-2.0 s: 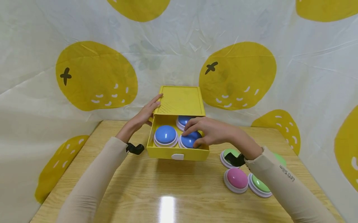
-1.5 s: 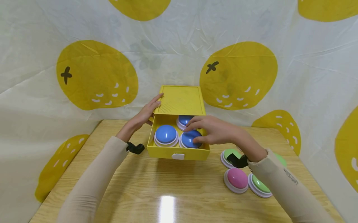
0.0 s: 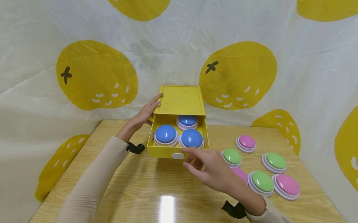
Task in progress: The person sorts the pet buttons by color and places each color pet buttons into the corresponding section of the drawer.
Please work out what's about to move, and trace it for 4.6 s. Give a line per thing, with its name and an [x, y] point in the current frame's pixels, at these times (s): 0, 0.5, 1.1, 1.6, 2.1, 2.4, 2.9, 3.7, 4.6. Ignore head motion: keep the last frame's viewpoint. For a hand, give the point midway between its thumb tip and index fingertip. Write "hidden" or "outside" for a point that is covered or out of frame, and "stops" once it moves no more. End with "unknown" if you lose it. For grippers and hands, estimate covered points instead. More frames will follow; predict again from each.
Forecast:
yellow drawer with white tab: [178, 143] [178, 143] [178, 142] [178, 137] [179, 132] [179, 129] [179, 125] [180, 122] [180, 122]
right hand: [185, 160] [182, 160] [180, 158] [180, 150] [180, 143] [181, 139] [181, 130] [181, 124] [184, 133]

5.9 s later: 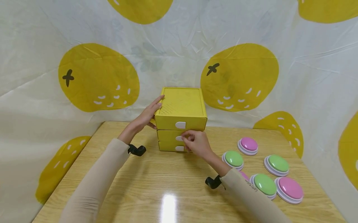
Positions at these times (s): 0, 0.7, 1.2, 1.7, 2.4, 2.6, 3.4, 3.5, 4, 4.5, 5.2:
yellow drawer with white tab: [179, 136] [179, 141] [180, 145] [179, 149] [179, 153] stops
right hand: [184, 139] [184, 148] [184, 156] [184, 165] [184, 172] [184, 172] [200, 156] [206, 151] [229, 135] [233, 153] [234, 161]

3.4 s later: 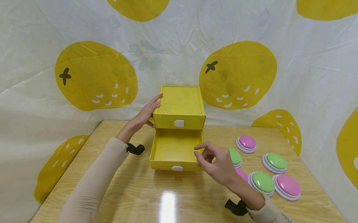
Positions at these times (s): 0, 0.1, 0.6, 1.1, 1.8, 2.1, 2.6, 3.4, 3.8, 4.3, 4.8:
green pet button: [235, 157] [235, 157] [235, 157] [235, 157] [231, 158] [232, 157] [231, 147] [209, 136] [192, 136] [177, 139] [170, 145]
right hand: [199, 154] [204, 149] [228, 133] [232, 151] [232, 159] [233, 158] [231, 149] [211, 140] [192, 140] [177, 143] [169, 149]

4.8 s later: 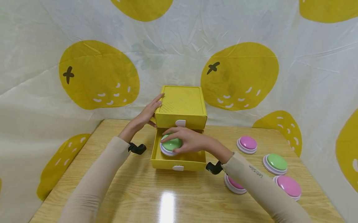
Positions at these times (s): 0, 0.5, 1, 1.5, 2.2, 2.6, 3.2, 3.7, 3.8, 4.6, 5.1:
right hand: [170, 148] [169, 150] [168, 150] [170, 149] [171, 149] [185, 146] [221, 146] [244, 159] [247, 162] [261, 183] [262, 185]

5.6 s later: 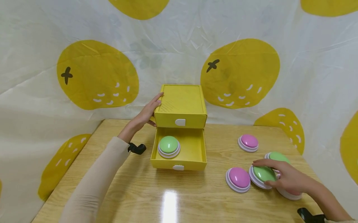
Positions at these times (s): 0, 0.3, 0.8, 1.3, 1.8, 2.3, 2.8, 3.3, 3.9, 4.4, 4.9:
green pet button: [263, 175] [259, 168] [239, 153] [220, 142] [200, 138] [190, 141] [189, 145] [188, 145] [188, 145] [188, 144] [189, 141]
right hand: [263, 176] [258, 168] [238, 154] [221, 142] [200, 139] [191, 142] [189, 145] [188, 144] stops

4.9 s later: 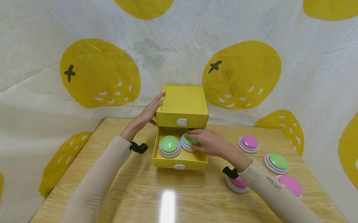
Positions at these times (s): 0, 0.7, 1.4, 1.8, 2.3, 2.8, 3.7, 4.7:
right hand: [192, 142] [195, 142] [193, 137] [193, 137] [205, 134] [238, 136] [275, 157] [277, 160]

